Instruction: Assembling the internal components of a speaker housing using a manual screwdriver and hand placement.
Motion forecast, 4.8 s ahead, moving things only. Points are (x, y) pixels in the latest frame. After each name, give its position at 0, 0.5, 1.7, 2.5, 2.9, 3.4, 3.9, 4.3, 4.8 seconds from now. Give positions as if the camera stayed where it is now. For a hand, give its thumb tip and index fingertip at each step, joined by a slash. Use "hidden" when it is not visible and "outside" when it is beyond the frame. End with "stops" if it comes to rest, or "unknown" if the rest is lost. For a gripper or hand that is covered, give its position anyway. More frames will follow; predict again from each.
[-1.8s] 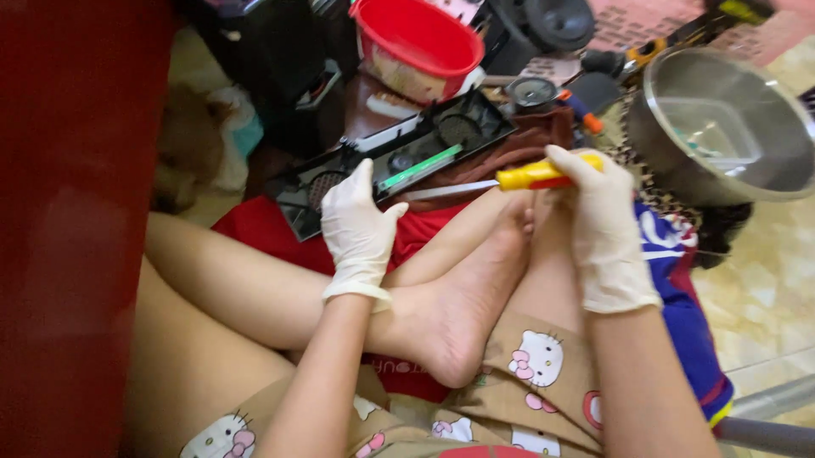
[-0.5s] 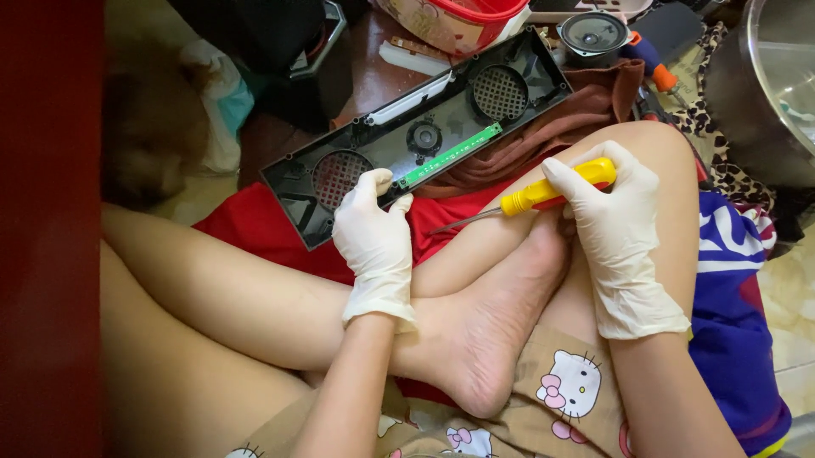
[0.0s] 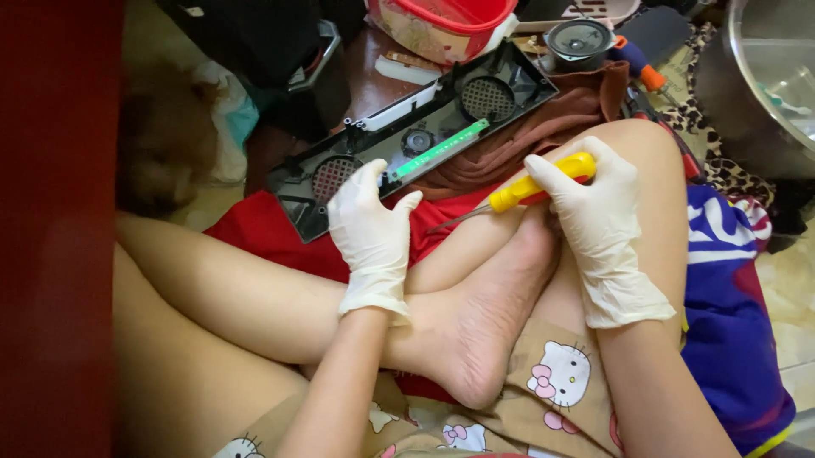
yellow and red screwdriver: (513, 195) (507, 188) (508, 189) (507, 189) (516, 189) (513, 190) (514, 190) (512, 189) (558, 160)
black speaker housing panel with green circuit strip: (411, 141) (410, 139) (389, 147) stops
left hand: (422, 198)/(386, 164) (427, 186)/(408, 161) (415, 205)/(390, 150) (459, 152)/(451, 138) (411, 247)/(401, 246) (414, 251)/(411, 243) (416, 242)/(409, 236) (429, 241)/(422, 228) (435, 210)/(434, 184)
right hand: (529, 158)/(552, 162) (521, 164)/(549, 162) (528, 157)/(553, 155) (521, 158)/(550, 156) (534, 153)/(561, 155) (532, 156)/(560, 161) (533, 160)/(559, 163) (529, 162)/(555, 158) (591, 141)/(611, 136)

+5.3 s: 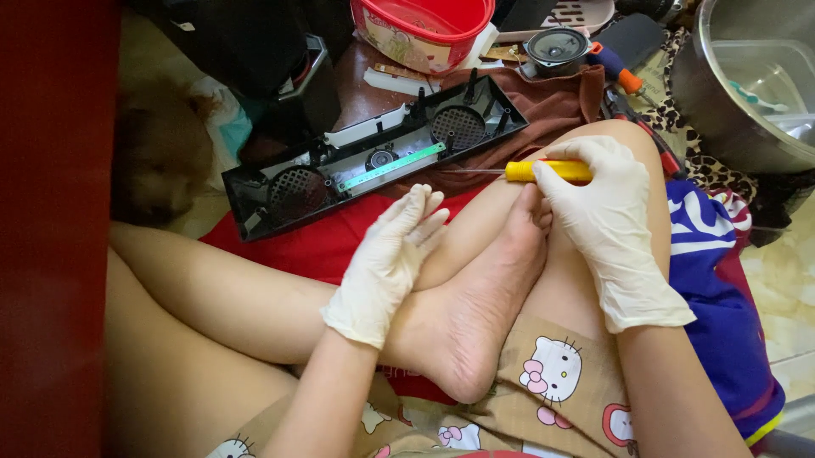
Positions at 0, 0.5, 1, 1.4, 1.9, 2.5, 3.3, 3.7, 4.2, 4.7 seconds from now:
black speaker housing panel with green circuit strip: (376, 156) (376, 156) (376, 156) (376, 156) (376, 156) (376, 156) (359, 165) stops
tiny black screw: (424, 190) (442, 193) (453, 189) (446, 196) (445, 203) (460, 157) hidden hidden hidden hidden
left hand: (413, 198)/(428, 192) (429, 202)/(438, 189) (439, 198)/(447, 189) (458, 198)/(461, 194) (444, 196)/(447, 197) (438, 170)/(431, 163) (428, 165)/(415, 165) (426, 163)/(413, 167) (428, 168)/(415, 168) (431, 166)/(422, 158)
right hand: (541, 174)/(551, 160) (546, 166)/(558, 152) (551, 159)/(574, 147) (446, 201)/(448, 194) (442, 214)/(446, 200) (465, 159)/(462, 156) (421, 137)/(432, 147) (431, 155)/(438, 153) (471, 137)/(471, 126) (541, 193)/(550, 154)

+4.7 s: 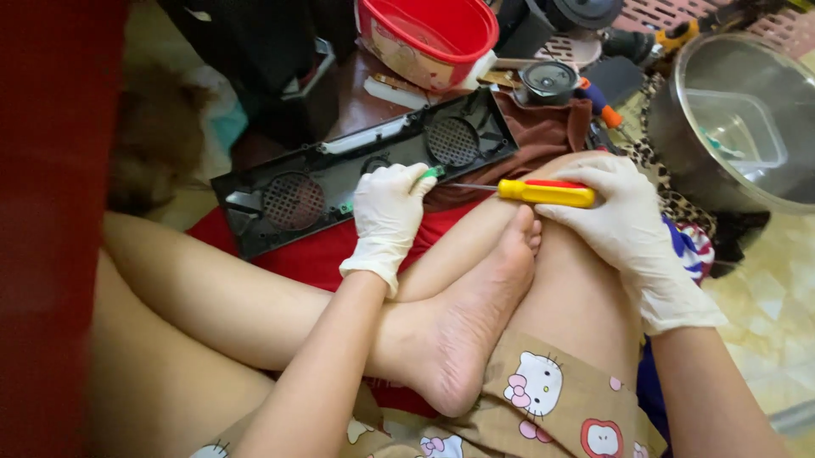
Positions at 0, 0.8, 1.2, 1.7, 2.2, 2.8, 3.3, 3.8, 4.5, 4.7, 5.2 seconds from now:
yellow and red screwdriver: (517, 190) (525, 119) (521, 116) (511, 118) (510, 122) (521, 121) (512, 124) (514, 123) (505, 129) (493, 126) (493, 132)
left hand: (436, 181)/(427, 172) (428, 178)/(425, 169) (428, 178)/(422, 171) (445, 187)/(424, 158) (442, 170)/(434, 161) (445, 174)/(436, 164) (449, 175)/(441, 163) stops
right hand: (541, 216)/(553, 180) (533, 105)/(552, 93) (528, 105)/(542, 88) (517, 107)/(534, 91) (516, 111)/(535, 86) (528, 108)/(549, 92) (503, 111)/(538, 82) (505, 102)/(539, 90) (493, 141)/(502, 105) (476, 117)/(511, 92) (487, 135)/(548, 103)

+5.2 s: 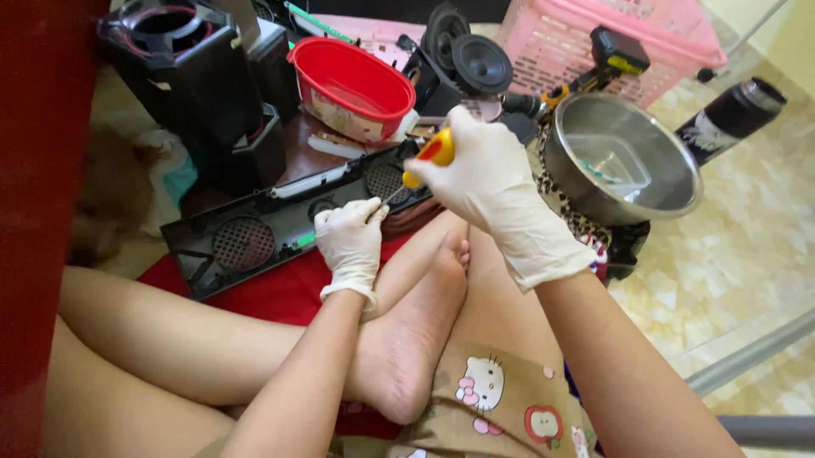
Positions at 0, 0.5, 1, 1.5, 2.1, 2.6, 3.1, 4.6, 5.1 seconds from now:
yellow and red screwdriver: (419, 170) (420, 176) (423, 173) (427, 182) (431, 181) (422, 185) (422, 180) (417, 178) (396, 154)
left hand: (390, 211)/(383, 202) (388, 212)/(382, 205) (388, 211)/(381, 203) (387, 212)/(381, 203) (386, 213)/(380, 194) (392, 218)/(372, 193) (391, 217)/(371, 189) (415, 194)/(401, 169) (403, 180)/(392, 182)
right hand: (410, 168)/(452, 141) (411, 161)/(435, 144) (419, 171)/(445, 130) (421, 176)/(438, 149) (437, 194)/(436, 157) (415, 186)/(434, 162) (408, 168)/(433, 149) (409, 165)/(440, 143) (382, 136)/(401, 108)

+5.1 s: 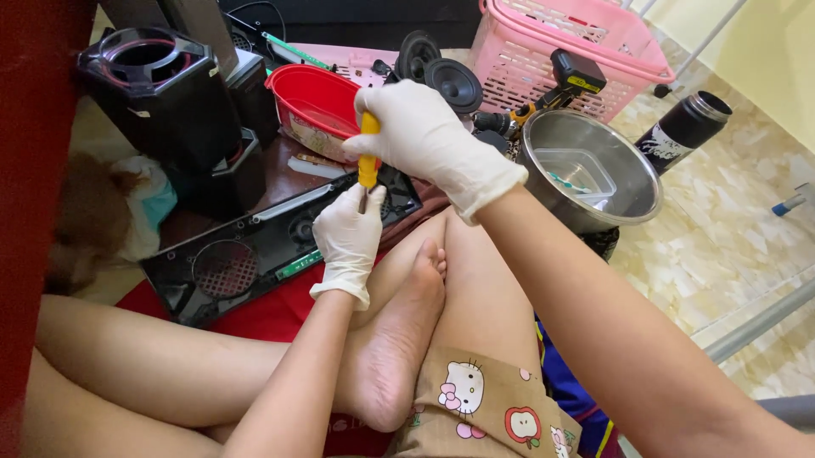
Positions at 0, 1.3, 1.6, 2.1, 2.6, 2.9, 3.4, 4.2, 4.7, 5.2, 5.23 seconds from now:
yellow and red screwdriver: (368, 165) (390, 229) (390, 234) (378, 237) (391, 242) (392, 236) (396, 228) (385, 237) (392, 224) stops
left hand: (377, 191)/(367, 193) (383, 229)/(388, 214) (388, 233)/(394, 216) (385, 236)/(389, 215) (388, 238)/(397, 223) (386, 235)/(398, 224) (382, 230)/(389, 215) (388, 234)/(394, 216) (381, 229)/(388, 210) (393, 235)/(389, 210) (394, 236)/(389, 209)
right hand: (354, 149)/(371, 123) (384, 236)/(399, 213) (384, 249)/(392, 202) (393, 259)/(383, 223) (387, 257)/(395, 229) (386, 218)/(415, 224) (389, 240)/(408, 216) (390, 257)/(386, 222) (387, 236)/(396, 209) (383, 232)/(390, 220) (383, 231)/(391, 220)

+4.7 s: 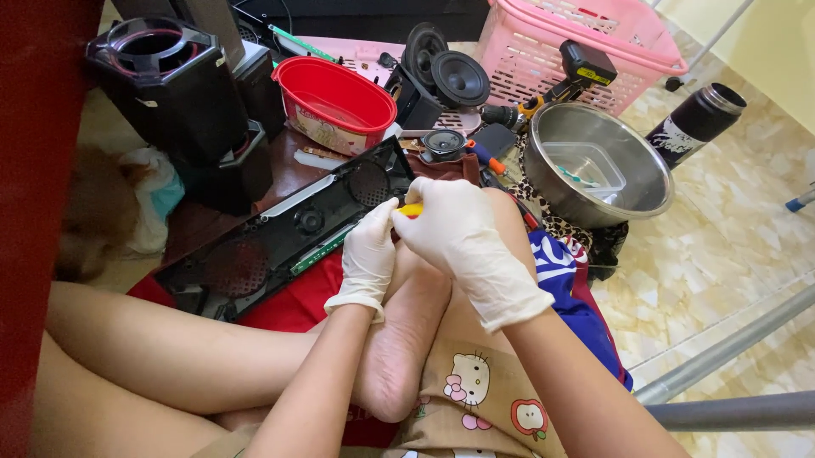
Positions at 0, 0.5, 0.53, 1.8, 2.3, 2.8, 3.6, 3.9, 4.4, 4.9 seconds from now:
yellow and red screwdriver: (404, 214) (399, 214) (399, 215) (446, 206) (448, 202) (457, 203) (475, 193) (480, 189) (491, 192) (478, 190)
black speaker housing panel with green circuit strip: (297, 228) (298, 227) (297, 228) (310, 217) (316, 213) (317, 218) (310, 225) (314, 220) (359, 204) (360, 206)
left hand: (391, 219)/(398, 201) (403, 226)/(400, 200) (404, 226)/(400, 200) (363, 243)/(338, 210) (375, 228)/(359, 202) (357, 243)/(356, 211) (363, 246)/(344, 213) (360, 248)/(344, 218) (375, 240)/(365, 214) (374, 241)/(365, 222)
right hand: (398, 226)/(408, 199) (395, 222)/(402, 210) (395, 220)/(402, 209) (463, 195)/(461, 203) (471, 202)/(468, 208) (490, 196)/(483, 208) (510, 193)/(497, 197) (519, 192)/(502, 190) (527, 195)/(509, 192) (515, 186)/(504, 196)

